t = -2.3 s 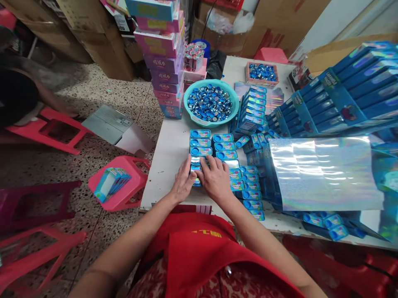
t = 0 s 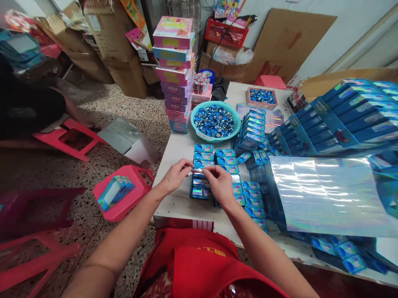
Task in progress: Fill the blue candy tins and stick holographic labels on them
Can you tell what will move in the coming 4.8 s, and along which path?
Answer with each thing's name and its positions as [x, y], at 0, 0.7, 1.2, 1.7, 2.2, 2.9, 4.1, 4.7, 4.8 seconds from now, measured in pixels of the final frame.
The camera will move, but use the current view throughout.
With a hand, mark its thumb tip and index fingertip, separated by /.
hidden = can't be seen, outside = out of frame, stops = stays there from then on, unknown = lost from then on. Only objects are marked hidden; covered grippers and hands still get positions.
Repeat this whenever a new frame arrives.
holographic label sheet: [190, 224] [190, 224] [190, 224] [191, 221] [185, 219] [185, 218] [187, 220] [182, 217] [182, 217]
holographic label: [197, 171] [198, 163] [198, 163] [205, 172] stops
left hand: [192, 168]/[193, 168] [193, 160]/[194, 158] [189, 162]/[191, 160] [186, 214]/[186, 216] [183, 208]/[184, 209] [185, 206]/[186, 207] [185, 205]/[186, 207] [180, 206]/[182, 208] [180, 207]/[181, 208]
right hand: [204, 169]/[204, 171] [206, 162]/[205, 163] [205, 165]/[205, 160] [199, 196]/[194, 187] [193, 223]/[188, 211] [194, 218]/[191, 219] [200, 214]/[202, 212] [187, 218]/[185, 207] [187, 220]/[184, 207]

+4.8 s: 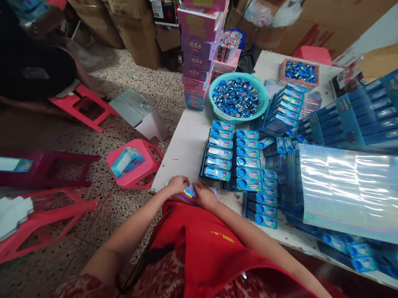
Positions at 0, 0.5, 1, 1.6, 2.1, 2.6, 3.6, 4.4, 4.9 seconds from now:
holographic label sheet: [189, 193] [189, 193] [195, 200] [195, 200] [195, 200] [193, 200] [186, 193] [199, 195] [199, 195]
holographic label: hidden hidden [196, 188] [214, 133] [214, 132] [221, 134] [221, 134] hidden hidden
left hand: [188, 183]/[189, 185] [187, 182]/[189, 184] [189, 175]/[196, 169] [209, 128]/[209, 127] [205, 132]/[207, 129] [184, 191]/[183, 193] [185, 182]/[185, 184] [209, 122]/[210, 121] [210, 122]/[209, 123]
right hand: [194, 197]/[192, 184] [193, 197]/[192, 198] [206, 185]/[207, 188] [224, 131]/[221, 134] [220, 135]/[220, 130] [205, 169]/[201, 162] [188, 198]/[187, 200] [223, 123]/[224, 125] [227, 123]/[230, 119]

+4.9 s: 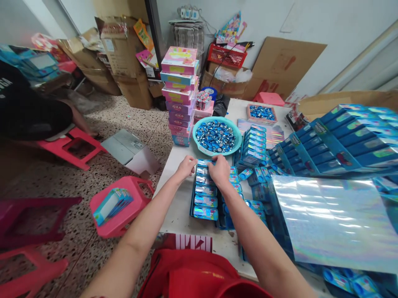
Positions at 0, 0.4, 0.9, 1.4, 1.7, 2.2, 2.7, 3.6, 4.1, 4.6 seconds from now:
row of blue candy tins: [205, 191] [205, 191] [206, 191] [203, 189] [187, 183] [173, 176] stops
holographic label sheet: [187, 242] [187, 242] [187, 242] [187, 242] [187, 242] [187, 242] [186, 237] [199, 255] [187, 267] [171, 248]
right hand: [210, 162]/[213, 158] [209, 160]/[209, 160] [204, 237]/[220, 211] [196, 214]/[211, 193] [184, 213]/[197, 189] [169, 199]/[181, 180] [199, 240]/[196, 229] [217, 239]/[217, 243] [205, 239]/[206, 231] [195, 224]/[201, 209]

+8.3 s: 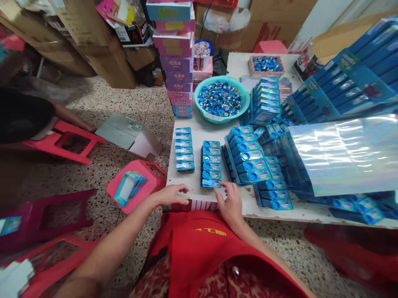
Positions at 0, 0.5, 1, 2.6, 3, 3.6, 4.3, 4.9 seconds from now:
row of blue candy tins: [211, 165] [211, 165] [211, 165] [211, 165] [212, 162] [181, 144] stops
holographic label sheet: [196, 205] [189, 200] [188, 201] [197, 204] [197, 204] [197, 204] [187, 198] [187, 200]
left hand: [189, 196]/[191, 192] [182, 192]/[183, 195] [182, 190]/[184, 193] [201, 172]/[201, 170] [205, 163]/[206, 159] [170, 142]/[182, 143] [178, 191]/[179, 195] [178, 187]/[178, 189]
right hand: [217, 188]/[218, 184] [189, 204]/[185, 191] [190, 203]/[189, 202] [216, 172]/[221, 168] [218, 164]/[214, 160] unknown

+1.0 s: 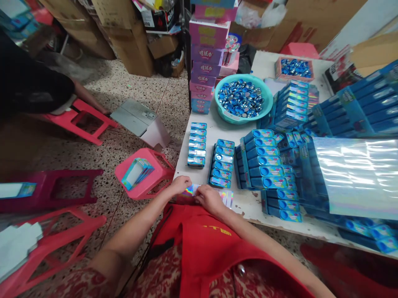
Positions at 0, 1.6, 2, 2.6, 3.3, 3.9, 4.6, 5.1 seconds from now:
row of blue candy tins: [222, 164] [222, 164] [224, 161] [198, 138] stops
holographic label sheet: [198, 195] [215, 199] [215, 199] [215, 199] [195, 192] [197, 194] [202, 198] [202, 198]
holographic label: hidden hidden hidden hidden hidden [187, 188] [192, 138] [195, 137]
left hand: [190, 183]/[191, 187] [211, 169]/[211, 167] [218, 161]/[218, 157] [188, 134]/[198, 137] [186, 184]/[186, 188] [186, 180]/[185, 182] [186, 139]/[187, 138] [185, 136]/[186, 134]
right hand: [197, 197]/[195, 196] [227, 171]/[232, 168] [231, 164]/[226, 159] unknown

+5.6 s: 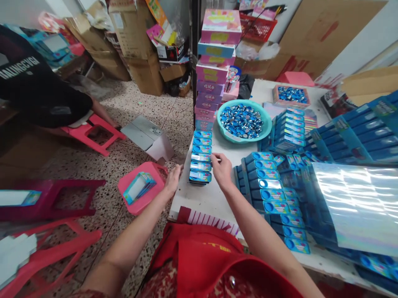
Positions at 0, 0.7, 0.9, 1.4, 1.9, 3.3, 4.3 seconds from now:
holographic label sheet: [206, 220] [202, 214] [203, 217] [204, 218] [204, 218] [204, 218] [201, 212]
holographic label: hidden hidden hidden [194, 185] [197, 148] [198, 150] [203, 149]
right hand: [213, 157]/[213, 159] [189, 216]/[186, 211] [189, 213]/[186, 214] [194, 183]/[196, 186] [200, 146]/[200, 148] [201, 148]/[211, 146] [185, 215]/[182, 205]

